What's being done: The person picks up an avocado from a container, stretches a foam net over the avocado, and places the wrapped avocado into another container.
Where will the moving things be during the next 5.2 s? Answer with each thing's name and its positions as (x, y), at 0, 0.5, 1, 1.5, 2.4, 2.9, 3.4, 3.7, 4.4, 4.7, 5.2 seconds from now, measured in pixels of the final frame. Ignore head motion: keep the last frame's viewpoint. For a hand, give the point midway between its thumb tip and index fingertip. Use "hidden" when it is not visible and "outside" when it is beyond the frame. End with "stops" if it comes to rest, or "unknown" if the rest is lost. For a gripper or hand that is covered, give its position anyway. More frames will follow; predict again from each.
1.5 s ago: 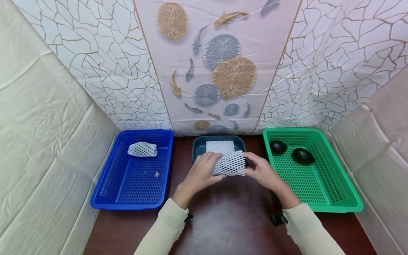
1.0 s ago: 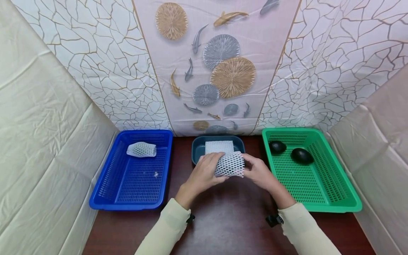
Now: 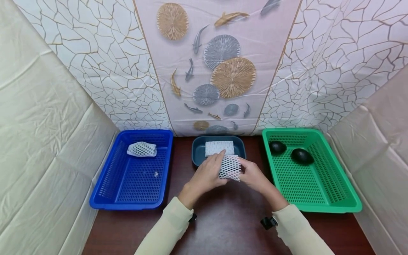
avocado wrapped in white foam net: (229, 167) (223, 163) (206, 154) (188, 149) (158, 151) (151, 154) (146, 153) (146, 155) (144, 158) stops
left hand: (231, 164) (225, 162) (208, 153) (190, 149) (162, 151) (154, 155) (150, 152) (150, 153) (149, 154) (148, 159) (149, 161)
right hand: (234, 166) (236, 161) (229, 164) (211, 170) (177, 185) (172, 189) (170, 190) stops

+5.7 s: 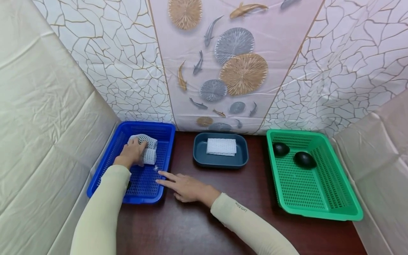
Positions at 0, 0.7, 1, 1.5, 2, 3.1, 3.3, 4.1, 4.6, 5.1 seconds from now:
left hand: (150, 154) (156, 137) (167, 133) (190, 135) (209, 148) (222, 164) (221, 165) (215, 165) stops
right hand: (170, 187) (186, 175) (201, 166) (226, 157) (251, 154) (287, 151) (293, 151) (304, 153) (305, 154) (304, 157)

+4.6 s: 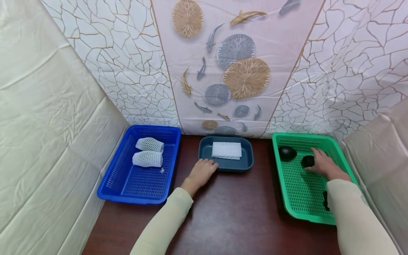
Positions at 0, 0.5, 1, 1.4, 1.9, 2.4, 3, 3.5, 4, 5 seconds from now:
dark avocado: (309, 161) (308, 163) (305, 164) (305, 166) (306, 162) (300, 157) (278, 158) (257, 169) (245, 180) (239, 191)
right hand: (312, 157) (311, 161) (309, 164) (309, 166) (308, 161) (301, 156) (278, 157) (258, 167) (246, 178) (243, 188)

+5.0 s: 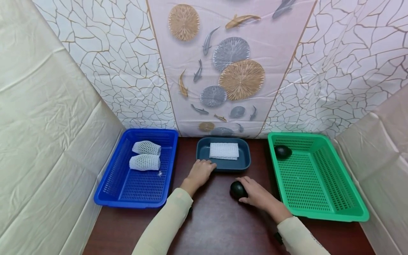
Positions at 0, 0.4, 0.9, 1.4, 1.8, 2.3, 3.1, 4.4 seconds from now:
left hand: (217, 167) (217, 167) (217, 168) (216, 168) (216, 168) (217, 168) (217, 168) (224, 152)
right hand: (241, 188) (241, 188) (241, 187) (241, 187) (241, 188) (240, 189) (240, 189) (238, 157)

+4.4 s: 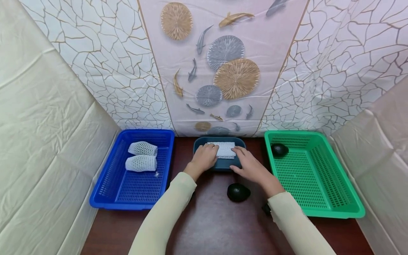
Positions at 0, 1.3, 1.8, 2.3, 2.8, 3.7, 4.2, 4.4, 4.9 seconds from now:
white foam net sleeve: (224, 149) (225, 149) (227, 146) (225, 140) (227, 142) (233, 151) (236, 156) (233, 158) (229, 163)
left hand: (221, 152) (221, 152) (222, 147) (218, 140) (220, 143) (233, 148) (236, 149) (233, 147) (229, 146)
right hand: (235, 157) (237, 151) (238, 148) (245, 145) (243, 144) (242, 152) (243, 155) (243, 159) (243, 167)

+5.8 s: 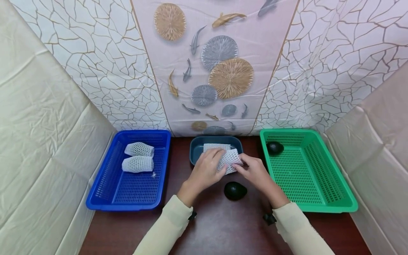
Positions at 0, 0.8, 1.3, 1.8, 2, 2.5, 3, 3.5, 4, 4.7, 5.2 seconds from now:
dark avocado: (235, 191) (235, 191) (235, 191) (235, 191) (235, 191) (235, 191) (235, 191) (235, 191) (235, 191) (235, 189) (238, 177)
white foam net sleeve: (229, 161) (227, 167) (225, 167) (226, 162) (227, 162) (225, 163) (219, 160) stops
left hand: (230, 157) (228, 156) (224, 156) (230, 159) (232, 161) (227, 162) (220, 159) stops
right hand: (238, 163) (241, 168) (240, 170) (240, 166) (239, 167) (240, 167) (240, 181) (238, 187) (239, 189) (238, 187) (241, 176)

